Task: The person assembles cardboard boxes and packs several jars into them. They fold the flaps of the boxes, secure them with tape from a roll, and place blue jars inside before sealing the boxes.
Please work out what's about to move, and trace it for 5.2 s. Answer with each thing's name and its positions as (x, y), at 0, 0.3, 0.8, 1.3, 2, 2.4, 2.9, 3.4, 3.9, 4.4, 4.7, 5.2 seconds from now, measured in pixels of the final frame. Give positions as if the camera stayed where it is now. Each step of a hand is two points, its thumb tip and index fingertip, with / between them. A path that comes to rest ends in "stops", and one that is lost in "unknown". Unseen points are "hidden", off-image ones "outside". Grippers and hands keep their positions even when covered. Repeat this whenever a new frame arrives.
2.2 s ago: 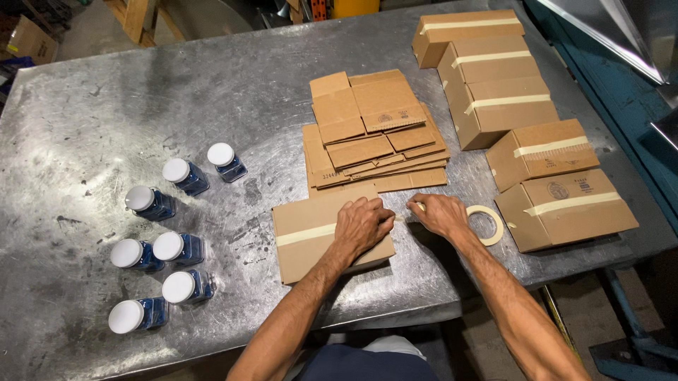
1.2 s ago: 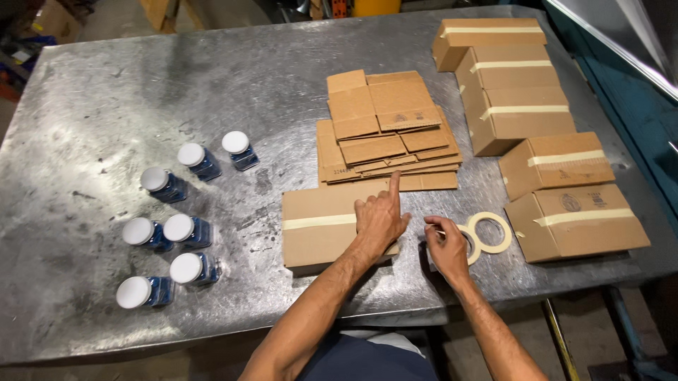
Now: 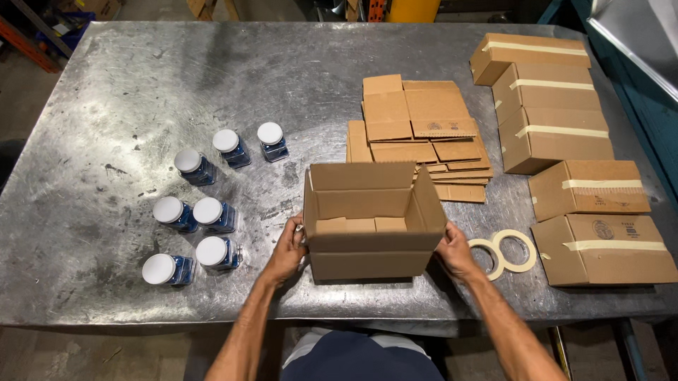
small cardboard box: (371, 222) (364, 251) (359, 248) (357, 244) (360, 240) (364, 242) (360, 243) (365, 244) stops
blue jar with white lid: (272, 141) (272, 141) (272, 141) (272, 141) (279, 143) (381, 234) (393, 249) (393, 249) (393, 249) (397, 247) (387, 255) (361, 257)
blue jar with white lid: (218, 253) (218, 253) (218, 253) (218, 253) (218, 253) (218, 253) (218, 253) (239, 225) (358, 245) (359, 229) stops
left hand: (306, 252)/(307, 228) (307, 252)/(306, 242) (281, 257)/(271, 235) (332, 293)/(307, 243) (283, 150)/(277, 123) (383, 252)/(390, 221) (308, 221)/(307, 203) (243, 240)/(229, 208) (363, 263)/(360, 233) (395, 267)/(406, 235) (386, 273)/(393, 248) (305, 219)/(310, 215)
right hand: (419, 244)/(426, 223) (421, 250)/(415, 242) (431, 261)/(429, 226) (406, 225)/(401, 203) (409, 225)/(399, 204) (412, 222)/(398, 204) (411, 221)/(399, 203) (410, 222)/(397, 203) (408, 220)/(396, 202) (408, 218)/(396, 201) (407, 220)/(396, 203) (424, 208)/(420, 186)

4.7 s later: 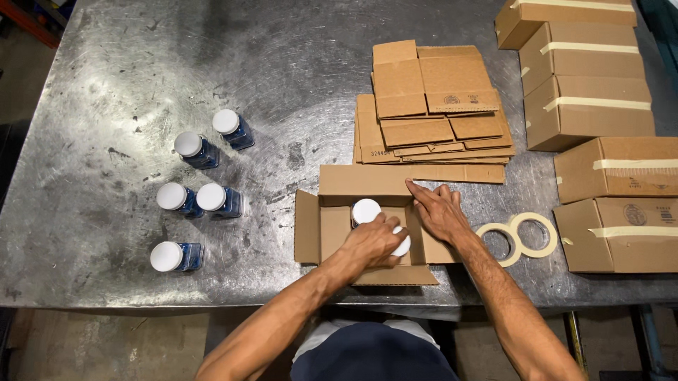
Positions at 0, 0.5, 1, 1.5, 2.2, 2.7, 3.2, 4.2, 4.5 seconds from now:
roll of masking tape: (497, 244) (497, 244) (497, 244) (497, 244) (497, 243) (496, 230) (430, 192) (386, 211) (395, 220)
blue jar with white lid: (396, 241) (368, 244) (368, 244) (368, 244) hidden hidden hidden hidden hidden
left hand: (394, 261)/(402, 234) (308, 207)/(313, 203) (332, 232)/(311, 192) (325, 230)/(333, 220) (338, 230)/(336, 215) (338, 231)/(336, 215) (338, 230)/(335, 215) (360, 203)/(361, 203) (357, 212)/(361, 214)
right hand: (418, 204)/(406, 186) (436, 193)/(433, 168) (420, 247)/(417, 229) (417, 270)/(412, 238) (489, 265)/(491, 244) (495, 248)/(499, 242) (434, 212)/(443, 200) (402, 221)/(408, 202) (384, 235)/(392, 223)

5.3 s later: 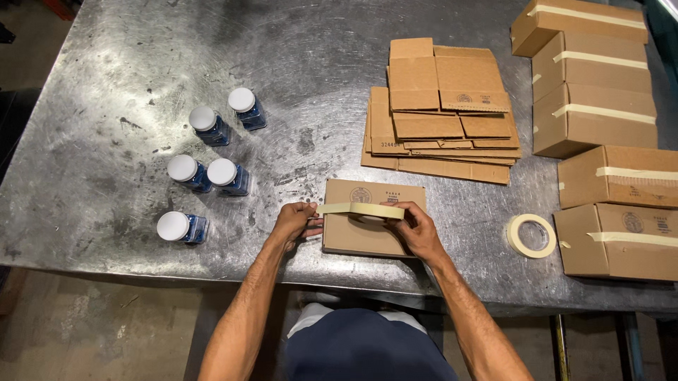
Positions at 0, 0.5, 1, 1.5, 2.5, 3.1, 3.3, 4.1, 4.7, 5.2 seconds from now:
roll of masking tape: (377, 213) (384, 214) (384, 212) (382, 210) (447, 218) (446, 223) (446, 223) (453, 225) (459, 229) (453, 228)
left hand: (316, 203)/(319, 211) (323, 206)/(323, 212) (322, 204)/(322, 216) (313, 207)/(314, 201) (361, 214)/(344, 216) (369, 215)/(346, 214) (370, 215)/(347, 214) (407, 240)/(420, 218) (432, 223)/(427, 218) (431, 223)/(427, 223)
right hand: (389, 221)/(390, 209) (394, 222)/(397, 210) (390, 220)/(394, 207) (393, 221)/(396, 204) (434, 219)/(429, 209) (433, 223)/(431, 217) (434, 225)/(431, 218) (444, 226)/(438, 217) (450, 225)/(444, 216) (442, 221)/(441, 222)

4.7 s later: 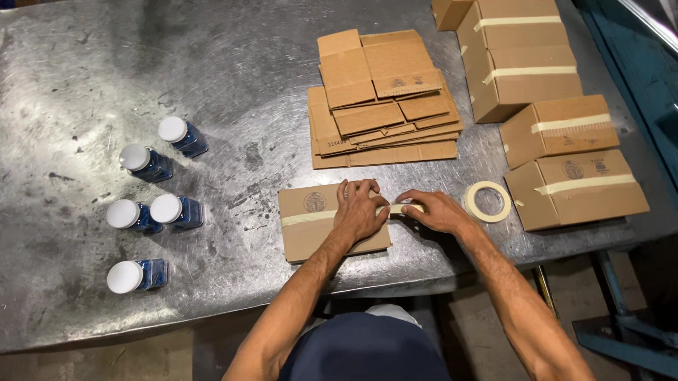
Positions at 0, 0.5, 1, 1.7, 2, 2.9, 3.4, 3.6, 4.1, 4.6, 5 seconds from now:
roll of masking tape: (414, 211) (411, 210) (425, 207) (459, 211) stops
right hand: (404, 210)/(397, 202) (398, 207)/(398, 207) (413, 203)/(414, 204) (436, 223)/(436, 205) (406, 197)/(409, 195) (491, 230)/(492, 226) (481, 230)/(483, 228) (477, 228)/(482, 227) (462, 230)/(465, 227) (450, 227)/(454, 224) (415, 219)/(416, 207)

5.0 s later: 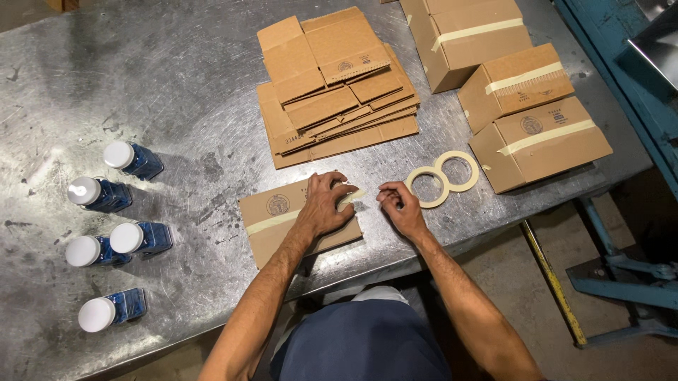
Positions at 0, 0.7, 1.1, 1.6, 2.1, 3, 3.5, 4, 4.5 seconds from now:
small cardboard box: (300, 220) (299, 219) (299, 221) (300, 221) (299, 219) (300, 219) (302, 218) (299, 219) (283, 209)
left hand: (352, 208)/(354, 192) (352, 208)/(354, 191) (352, 208)/(355, 192) (346, 199)/(349, 175) (344, 198)/(346, 172) (243, 212)/(239, 201) (250, 229)/(248, 227) (250, 229)/(244, 219) (256, 225)/(229, 205)
right hand: (382, 200)/(380, 187) (373, 203)/(371, 192) (367, 208)/(362, 197) (361, 214)/(356, 203) (365, 212)/(357, 193) (368, 202)/(361, 195) (345, 198)/(347, 191) (352, 201)/(346, 196) (336, 197)/(342, 191)

